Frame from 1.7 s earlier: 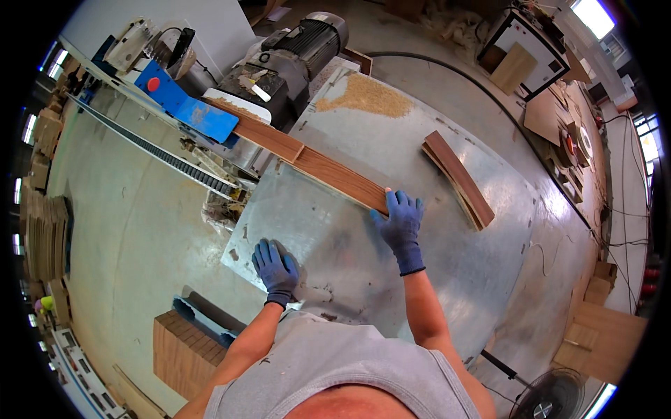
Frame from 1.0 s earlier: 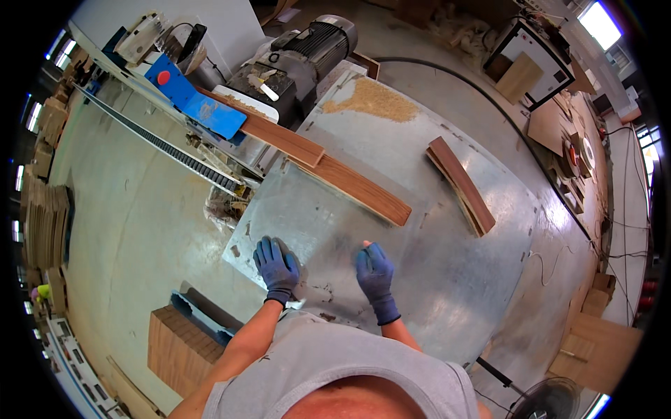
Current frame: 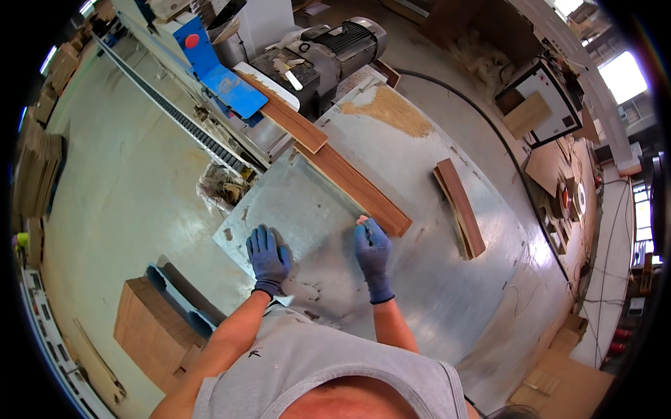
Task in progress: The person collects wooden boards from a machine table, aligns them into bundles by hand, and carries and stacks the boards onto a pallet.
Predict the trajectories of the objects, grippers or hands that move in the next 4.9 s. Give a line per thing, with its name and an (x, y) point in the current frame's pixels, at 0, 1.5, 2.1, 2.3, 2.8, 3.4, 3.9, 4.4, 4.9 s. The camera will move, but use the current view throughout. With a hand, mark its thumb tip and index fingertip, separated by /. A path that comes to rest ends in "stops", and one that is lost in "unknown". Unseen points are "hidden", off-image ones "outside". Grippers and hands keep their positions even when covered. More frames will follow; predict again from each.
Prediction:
bundle of wooden boards: (354, 190) (358, 184) (335, 198) (337, 201) (339, 215) (323, 266) (325, 262) (330, 266) (332, 266)
left hand: (283, 248)/(270, 229) (285, 247)/(271, 229) (284, 245)/(271, 228) (291, 239)/(279, 222) (348, 195)/(341, 198) (315, 250)/(310, 239) (268, 240)/(280, 225) (270, 244)/(282, 228) (259, 239)/(274, 224)
right hand: (360, 227)/(364, 217) (366, 193)/(369, 170) (340, 225)/(348, 190) (336, 232)/(344, 201) (337, 242)/(353, 211) (340, 293)/(340, 258) (339, 292)/(341, 254) (341, 292)/(344, 258) (341, 291)/(341, 261)

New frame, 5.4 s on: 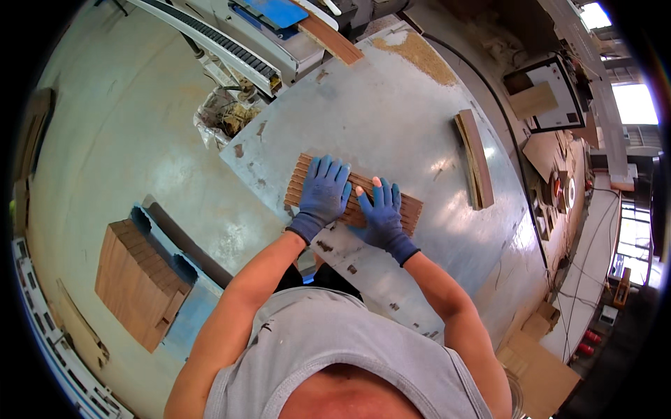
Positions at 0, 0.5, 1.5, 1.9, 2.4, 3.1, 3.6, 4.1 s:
bundle of wooden boards: (353, 196) (356, 201) (179, 358) (150, 377) (161, 343) (162, 326) stops
left hand: (347, 186)/(345, 166) (345, 185)/(343, 166) (209, 308)/(215, 273) (177, 347)/(176, 327) (183, 327)/(184, 319) (181, 313)/(184, 309) (175, 313)/(179, 309) (172, 312)/(179, 307)
right hand: (354, 225)/(359, 188) (360, 227)/(363, 189) (229, 302)/(220, 278) (185, 341)/(180, 325) (181, 323)/(184, 315) (187, 295)/(191, 289) (181, 297)/(188, 290) (181, 297)/(188, 290)

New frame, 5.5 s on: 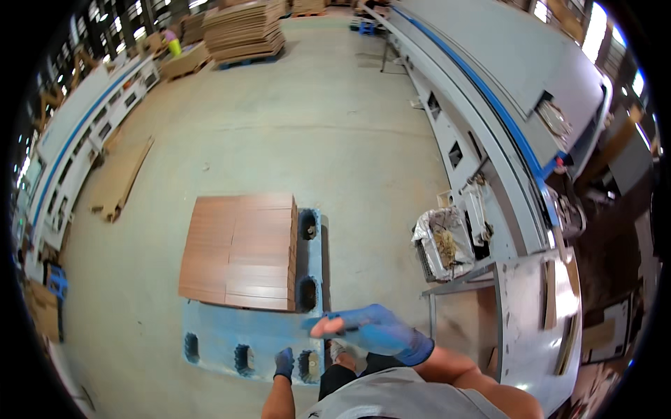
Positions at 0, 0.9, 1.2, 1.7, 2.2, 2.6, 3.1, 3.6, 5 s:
left hand: (289, 349)/(292, 352) (360, 376)/(355, 377) (358, 345)/(355, 347) (369, 329)/(367, 332) (425, 305)/(420, 306) (495, 299)/(495, 281) (491, 311)/(494, 291) (534, 311)/(531, 312) (515, 290)/(513, 288)

